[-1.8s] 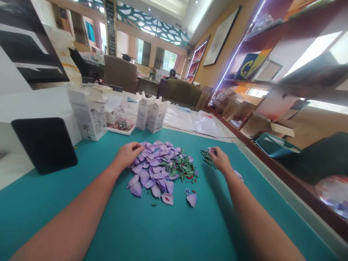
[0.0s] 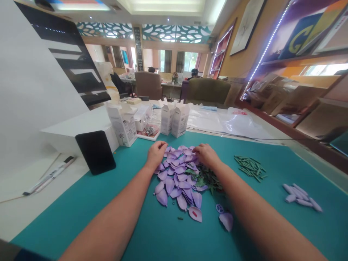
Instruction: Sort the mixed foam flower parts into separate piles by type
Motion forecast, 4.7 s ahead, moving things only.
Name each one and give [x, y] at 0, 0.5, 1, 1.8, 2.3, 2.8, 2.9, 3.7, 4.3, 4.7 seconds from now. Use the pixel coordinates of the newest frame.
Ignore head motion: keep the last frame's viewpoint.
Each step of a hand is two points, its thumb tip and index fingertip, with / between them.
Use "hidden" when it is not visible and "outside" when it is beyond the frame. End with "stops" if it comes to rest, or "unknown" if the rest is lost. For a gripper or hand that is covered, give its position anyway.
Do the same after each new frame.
small bunch of purple foam buds: hidden hidden hidden hidden hidden hidden hidden [217, 154] [220, 152] [224, 151]
left hand: [166, 145]/[167, 146] [168, 147]/[170, 149] [170, 152]/[171, 154] [163, 163]/[164, 162] [162, 167]/[164, 163] [168, 163]/[164, 161] [171, 160]/[168, 159] [194, 171]/[193, 168] [202, 159]/[201, 159] [203, 159]/[197, 155]
right hand: [196, 152]/[193, 153] [194, 153]/[193, 153] [212, 155]/[208, 156] [208, 156]/[205, 157] [209, 155]/[206, 157] [209, 156]/[206, 156] [206, 156]/[205, 157] [217, 147]/[217, 152] [220, 145]/[220, 150] [224, 143]/[224, 149]

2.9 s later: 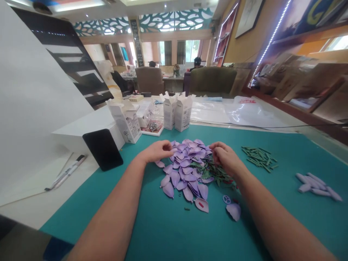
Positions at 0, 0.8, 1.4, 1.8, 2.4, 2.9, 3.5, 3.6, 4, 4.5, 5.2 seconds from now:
small bunch of purple foam buds: hidden [223, 146] [226, 144] [230, 142] [232, 144] [230, 149] [237, 151] stops
left hand: [175, 154]/[172, 153] [199, 164]/[198, 161] [207, 151]/[207, 152] [208, 151]/[202, 148] [204, 153]/[202, 152] [226, 144]/[226, 139] [189, 163]/[193, 163] [187, 158]/[190, 160] [195, 163]/[195, 160] [192, 157]/[189, 157] [186, 184]/[191, 177]
right hand: [211, 148]/[209, 149] [222, 138]/[223, 144] [226, 136]/[225, 142] [230, 134]/[230, 140] [232, 136]/[233, 141] [225, 138]/[222, 139] [233, 143]/[233, 144] [232, 143]/[233, 144] stops

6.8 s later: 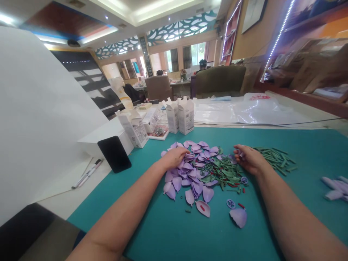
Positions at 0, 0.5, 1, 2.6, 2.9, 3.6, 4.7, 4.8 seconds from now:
small bunch of purple foam buds: [240, 154] [242, 155] [251, 149] [336, 184] hidden hidden hidden hidden
pale purple foam petal: [203, 209] [203, 209] [203, 209] [203, 209] [203, 209] [202, 207] [214, 175] [210, 175]
left hand: [184, 154]/[190, 154] [171, 148]/[176, 147] [167, 145]/[169, 147] [167, 147]/[169, 150] [163, 144]/[167, 146] [160, 159]/[164, 160] [173, 163]/[171, 164] [174, 164]/[174, 164]
right hand: [234, 147]/[235, 147] [236, 147]/[236, 147] [248, 139]/[244, 143] [328, 171]/[327, 171] unknown

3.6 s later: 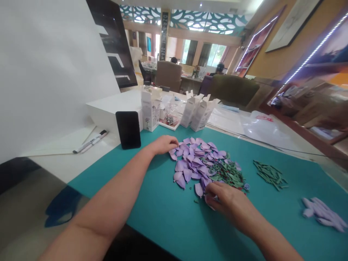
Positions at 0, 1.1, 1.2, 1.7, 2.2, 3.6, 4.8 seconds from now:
pale purple foam petal: [210, 200] [224, 175] [223, 175] [216, 178] [208, 181] [219, 176] [215, 178]
small purple foam petal: [198, 190] [198, 190] [198, 190] [197, 191] [204, 181] [218, 178] [217, 180]
left hand: [176, 147]/[178, 149] [191, 154]/[186, 154] [192, 156]/[190, 155] [198, 164]/[202, 163] [204, 163]/[203, 160] [186, 182]/[180, 171] [220, 176]/[219, 170]
right hand: [210, 197]/[209, 199] [223, 174]/[221, 174] [221, 175]/[217, 173] [204, 191]/[194, 183] [207, 179]/[207, 183] [218, 168]/[212, 165] [216, 172]/[212, 171]

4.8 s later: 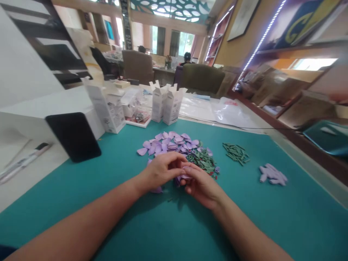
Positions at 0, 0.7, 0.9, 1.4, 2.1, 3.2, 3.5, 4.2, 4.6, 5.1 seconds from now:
pale purple foam petal: [186, 173] [226, 164] [232, 163] hidden hidden hidden hidden hidden hidden hidden
wide purple foam petal: [212, 199] [212, 199] [212, 199] [212, 199] [212, 199] [197, 198] [184, 196] [177, 200] stops
heap of green leaf parts: [202, 161] [202, 161] [202, 161] [202, 161] [202, 161] [181, 162] [173, 163] [174, 160] [166, 163] [163, 166]
left hand: [186, 171]/[187, 165] [176, 160]/[175, 163] [175, 160]/[175, 163] [174, 161]/[174, 163] [174, 161]/[174, 164] [170, 156]/[172, 159] [171, 159]/[172, 162] [163, 147]/[164, 151] [161, 145]/[162, 148] [159, 144]/[160, 148]

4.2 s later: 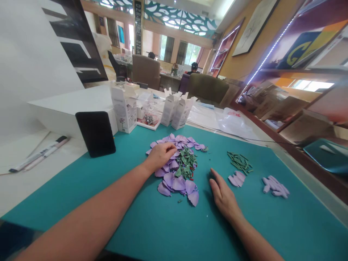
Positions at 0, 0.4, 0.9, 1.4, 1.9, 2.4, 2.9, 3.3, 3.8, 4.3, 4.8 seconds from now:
bunch of purple foam petals: hidden hidden hidden hidden [161, 148] [162, 148] [166, 150] [160, 146] [161, 147] [153, 142] [158, 144]
heap of green leaf parts: [186, 163] [180, 164] [177, 167] [177, 160] stops
left hand: [176, 150]/[176, 154] [174, 147]/[174, 151] [171, 146]/[172, 150] [174, 144]/[176, 150] [164, 141]/[160, 139] [168, 145]/[167, 141] [166, 137]/[173, 143] [164, 139]/[165, 140] [164, 139]/[166, 141] [153, 132]/[158, 136] [158, 135]/[165, 140]
right hand: [211, 179]/[209, 169] [181, 161]/[180, 153] [176, 155]/[174, 157] [174, 151]/[171, 153] [191, 145]/[187, 144] [185, 144]/[184, 145] [174, 141]/[175, 144] [173, 142]/[169, 141] [173, 144]/[169, 145] [172, 142]/[171, 143] [160, 150]/[156, 146]

